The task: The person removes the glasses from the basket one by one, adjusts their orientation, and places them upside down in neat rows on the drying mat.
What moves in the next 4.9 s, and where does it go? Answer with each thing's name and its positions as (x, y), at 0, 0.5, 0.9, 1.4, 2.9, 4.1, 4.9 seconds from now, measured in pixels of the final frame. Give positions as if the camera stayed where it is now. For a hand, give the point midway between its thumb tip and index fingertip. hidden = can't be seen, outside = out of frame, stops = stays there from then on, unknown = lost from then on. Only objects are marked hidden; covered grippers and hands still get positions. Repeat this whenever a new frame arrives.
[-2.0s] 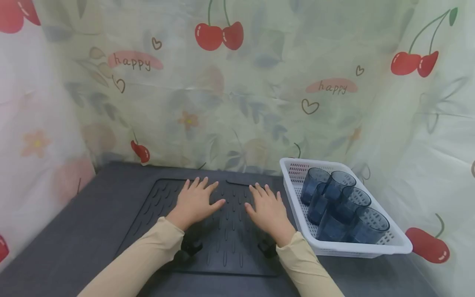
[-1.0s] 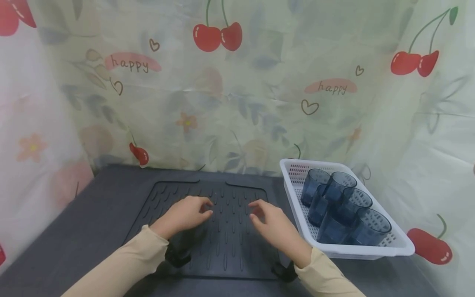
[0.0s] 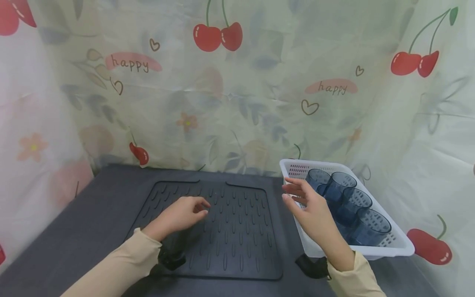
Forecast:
right hand: (283, 186) (312, 179) (342, 180) (368, 189) (369, 208) (363, 215) (364, 216)

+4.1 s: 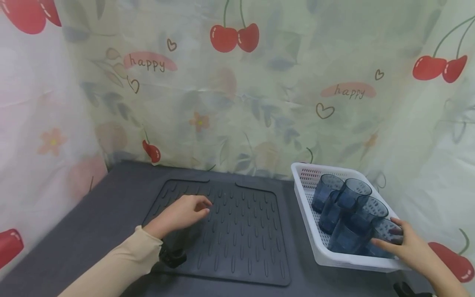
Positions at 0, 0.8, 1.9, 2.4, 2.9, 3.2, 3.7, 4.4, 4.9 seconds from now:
blue translucent drinking glass: (384, 238) (384, 239) (405, 232) (419, 224) (421, 211) (411, 204) (381, 195) (335, 190) (307, 194)
left hand: (212, 207) (212, 208) (211, 209) (215, 209) (218, 209) (218, 206) (220, 201) (223, 194) (227, 192)
right hand: (377, 225) (379, 226) (407, 212) (428, 208) (438, 197) (429, 193) (396, 188) (350, 184) (322, 185)

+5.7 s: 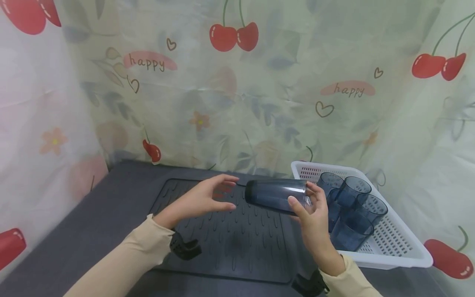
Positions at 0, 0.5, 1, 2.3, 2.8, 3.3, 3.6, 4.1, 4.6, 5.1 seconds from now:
blue translucent drinking glass: (278, 196) (267, 198) (259, 201) (252, 201) (244, 202) (229, 192) (223, 189) (211, 182) (197, 172) (187, 168)
left hand: (238, 190) (242, 191) (244, 195) (238, 192) (236, 179) (230, 174) (225, 172) (215, 167) (202, 158) (192, 154)
right hand: (295, 189) (285, 191) (277, 193) (265, 200) (258, 217) (265, 239) (269, 246) (271, 250) stops

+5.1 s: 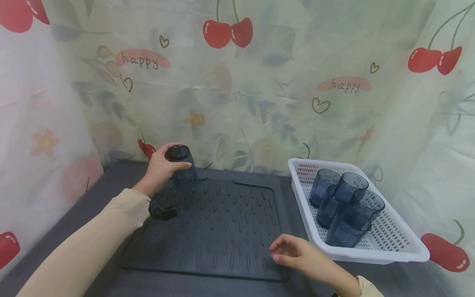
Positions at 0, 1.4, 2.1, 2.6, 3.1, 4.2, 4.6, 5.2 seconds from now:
blue translucent drinking glass: (183, 167) (181, 179) stops
left hand: (188, 153) (188, 165) stops
right hand: (271, 249) (271, 249) (271, 250) (269, 250) (270, 249) (282, 229) (300, 213) (341, 192)

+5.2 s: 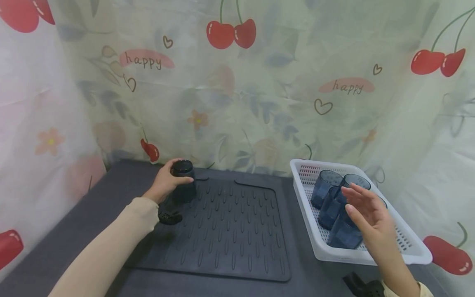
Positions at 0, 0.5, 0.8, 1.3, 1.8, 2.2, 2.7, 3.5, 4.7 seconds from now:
blue translucent drinking glass: (344, 231) (344, 231) (344, 231) (344, 231) (344, 231) (344, 231) (347, 230) (347, 229) (358, 217)
right hand: (344, 193) (350, 197) (349, 201) (348, 204) (344, 210) (345, 211) (346, 212) (345, 215) (364, 201)

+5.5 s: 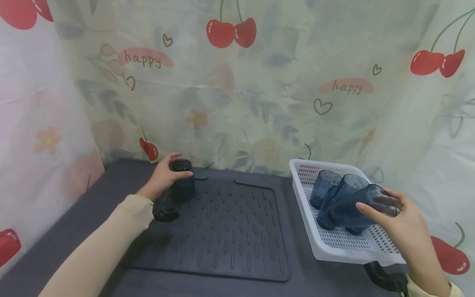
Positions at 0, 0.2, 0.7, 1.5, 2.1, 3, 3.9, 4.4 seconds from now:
blue translucent drinking glass: (361, 207) (361, 204) (351, 196) (336, 193) (326, 192) (307, 190) (288, 197) (280, 199)
left hand: (188, 162) (188, 160) (190, 157) (197, 161) (206, 166) (226, 179) (242, 189) (248, 195)
right hand: (368, 193) (369, 191) (363, 186) (347, 185) (336, 184) (321, 183) (303, 190) (297, 193)

